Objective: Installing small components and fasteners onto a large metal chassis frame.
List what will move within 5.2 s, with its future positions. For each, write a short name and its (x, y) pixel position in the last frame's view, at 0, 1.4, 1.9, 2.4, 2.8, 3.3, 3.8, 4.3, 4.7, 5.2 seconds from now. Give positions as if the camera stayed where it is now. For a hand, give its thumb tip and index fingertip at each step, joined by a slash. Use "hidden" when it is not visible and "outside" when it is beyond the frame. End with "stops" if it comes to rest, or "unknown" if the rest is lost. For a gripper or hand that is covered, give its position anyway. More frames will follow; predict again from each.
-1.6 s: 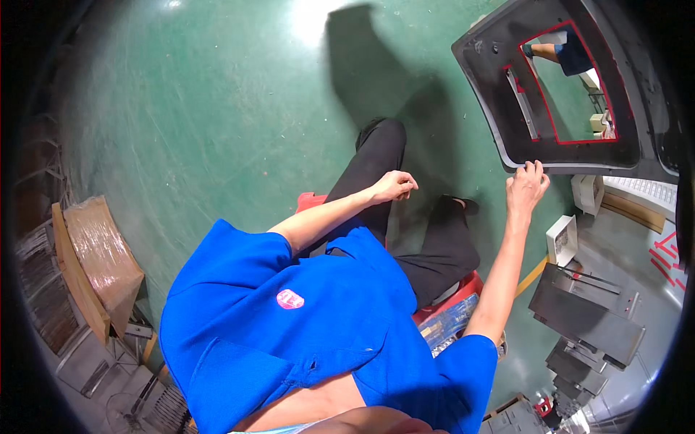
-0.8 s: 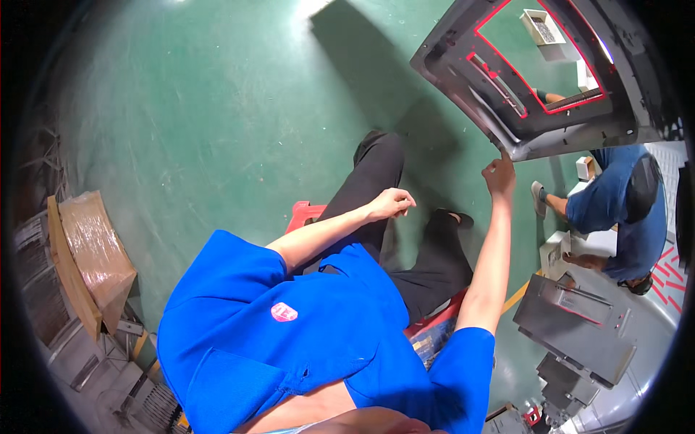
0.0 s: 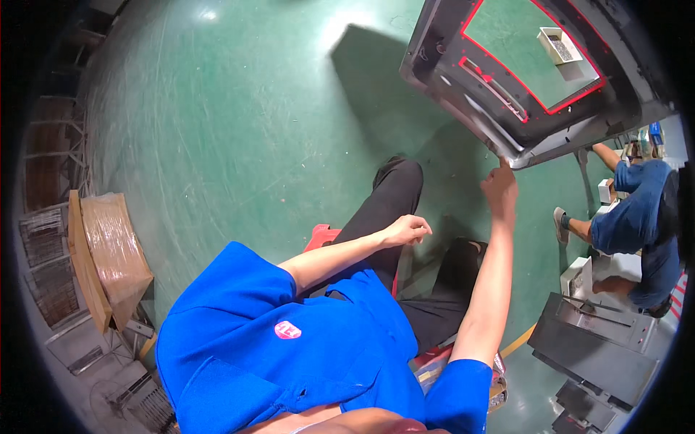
gray metal chassis with red-edged openings: (527, 71) (559, 60) stops
gray metal chassis with red-edged openings: (595, 347) (595, 347) (595, 347) (597, 366) (602, 354) (593, 363) (593, 363) (593, 314) (588, 304) (587, 293)
left hand: (427, 231)/(430, 235) (419, 242)/(422, 244) (425, 261)/(426, 262) (425, 264)/(425, 264) (426, 264)/(428, 265) (448, 279)/(455, 272) (496, 296)/(491, 294) (521, 252)/(522, 250) (525, 237)/(527, 234) (525, 230)/(523, 226)
right hand: (487, 181)/(489, 179) (465, 230)/(467, 228) (575, 365)/(577, 366) unknown

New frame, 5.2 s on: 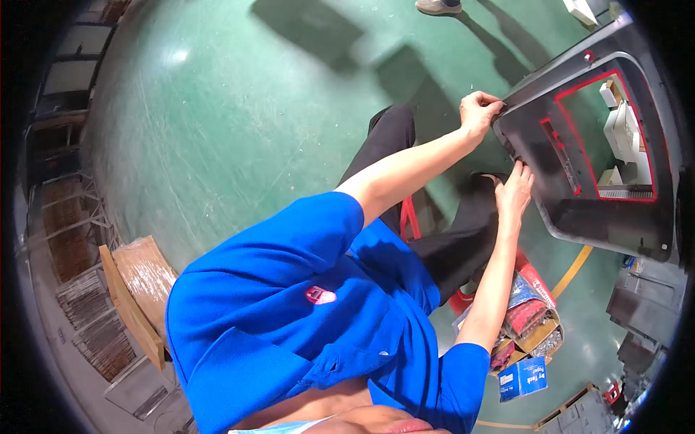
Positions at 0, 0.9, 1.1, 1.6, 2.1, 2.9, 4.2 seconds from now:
gray metal chassis with red-edged openings: (595, 141) (609, 125) (613, 120) (614, 117) (611, 111) (560, 56) (552, 32)
left hand: (500, 104)/(497, 102) (489, 99)/(485, 97) (487, 103)/(484, 101) (482, 94)/(479, 100) (463, 109)/(463, 105) (482, 164)/(487, 171) (500, 124)/(504, 124)
right hand: (503, 180)/(520, 162) (492, 174)/(512, 150) (492, 175)/(513, 153) (490, 172)/(509, 150) (487, 170)/(505, 147) (478, 174)/(479, 172) (460, 210)/(459, 211)

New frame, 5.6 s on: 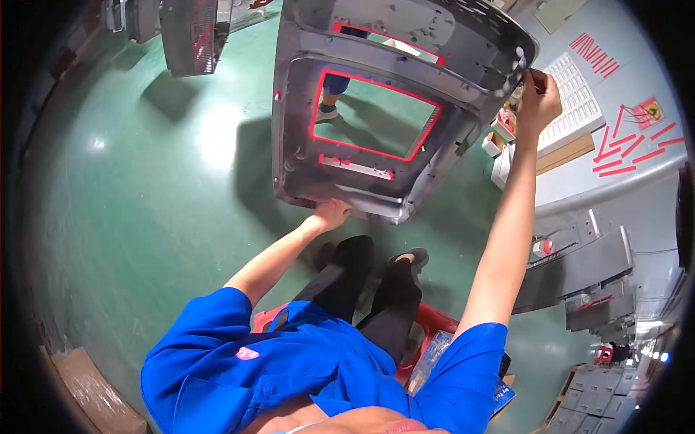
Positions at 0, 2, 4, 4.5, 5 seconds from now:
gray metal chassis with red-edged openings: (386, 103) (373, 150) (345, 191) (351, 196) (357, 172)
left hand: (349, 212)/(347, 209) (438, 306)/(445, 306) (344, 225)/(345, 224) (341, 219)/(346, 218) (333, 213)/(338, 212)
right hand: (528, 71)/(530, 71) (461, 307)/(463, 305) (387, 219)/(387, 216) (388, 218)/(389, 217) (379, 218)/(383, 214)

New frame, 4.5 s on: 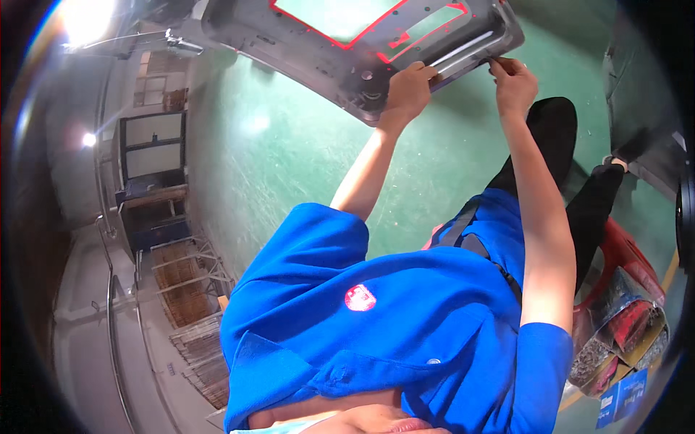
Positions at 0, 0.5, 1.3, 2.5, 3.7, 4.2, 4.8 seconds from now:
gray metal chassis with red-edged openings: (353, 38) (344, 11) outside (369, 59) stops
handful of small dark fasteners: hidden hidden (652, 315) hidden (613, 219) (611, 217) (617, 233)
left hand: (426, 79)/(435, 76) (417, 76)/(425, 73) (375, 56)/(374, 55) (617, 278)/(619, 286) (619, 196)/(629, 197) (619, 201)/(629, 198) (623, 219)/(631, 221)
right hand: (491, 61)/(495, 61) (479, 64)/(484, 58) (649, 320)/(653, 319) (658, 333)/(651, 337) (666, 250)/(663, 238) unknown

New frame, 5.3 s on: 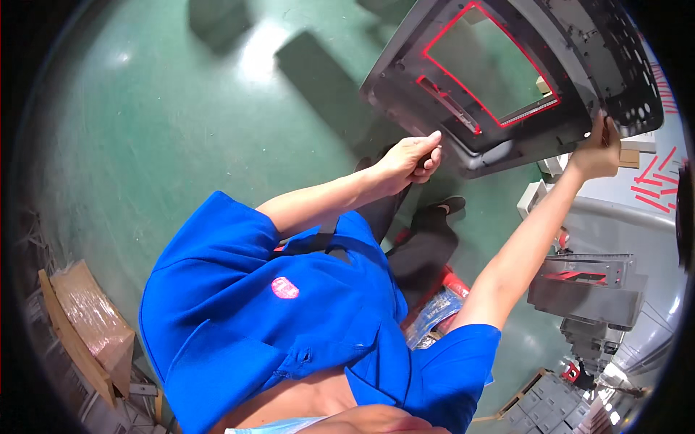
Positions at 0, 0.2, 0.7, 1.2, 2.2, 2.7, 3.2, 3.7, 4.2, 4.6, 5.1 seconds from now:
gray metal chassis with red-edged openings: (510, 71) (514, 63) (514, 63) (513, 61) (543, 43) (543, 43) (505, 46) (515, 41) (519, 33) (531, 43) (523, 14)
handful of small dark fasteners: (424, 161) (444, 160) (489, 131) (485, 135) (527, 135) (518, 103) hidden hidden hidden hidden hidden
left hand: (435, 132)/(432, 158) (457, 137)/(440, 169) (495, 116)/(496, 135) (491, 121)/(500, 127) (529, 110)/(535, 142) (525, 66)/(532, 84) (528, 43)/(528, 61) (480, 26)/(490, 28) outside outside outside
right hand: (597, 113)/(602, 121) (497, 147)/(502, 140) (593, 52)/(593, 41) (581, 40)/(582, 35) (558, 117)/(556, 90) (554, 9)/outside outside outside outside outside outside

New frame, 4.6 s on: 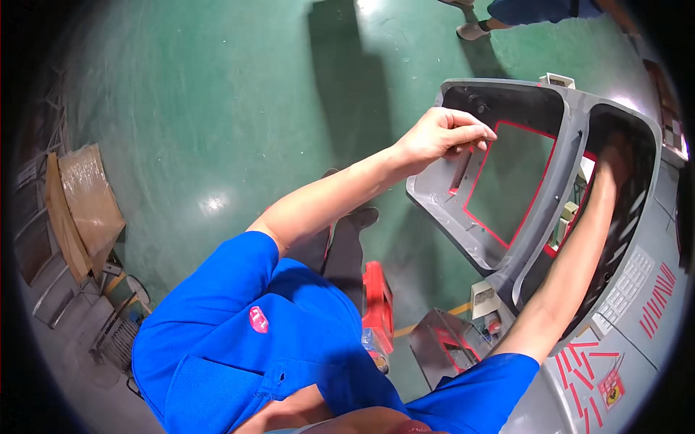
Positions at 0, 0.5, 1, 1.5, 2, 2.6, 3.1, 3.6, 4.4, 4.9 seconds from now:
gray metal chassis with red-edged openings: (548, 201) (546, 196) (516, 163) (496, 141) (490, 138) (485, 130) (319, 21) stops
left hand: (485, 132)/(493, 139) (528, 69)/(531, 69) (537, 1)/outside outside (285, 63)/(258, 64) outside (212, 43)/(258, 48) (328, 216)/(346, 245) (367, 332)/(374, 330) (368, 318)/(371, 320)
right hand: (615, 133)/(617, 135) (598, 122)/(603, 113) (517, 147)/(521, 133) (482, 167)/(487, 134) (445, 202)/(456, 177) (408, 141)/(431, 127) (265, 104)/(287, 89) (321, 268)/(329, 265) (337, 347)/(346, 347) (312, 338)/(319, 338)

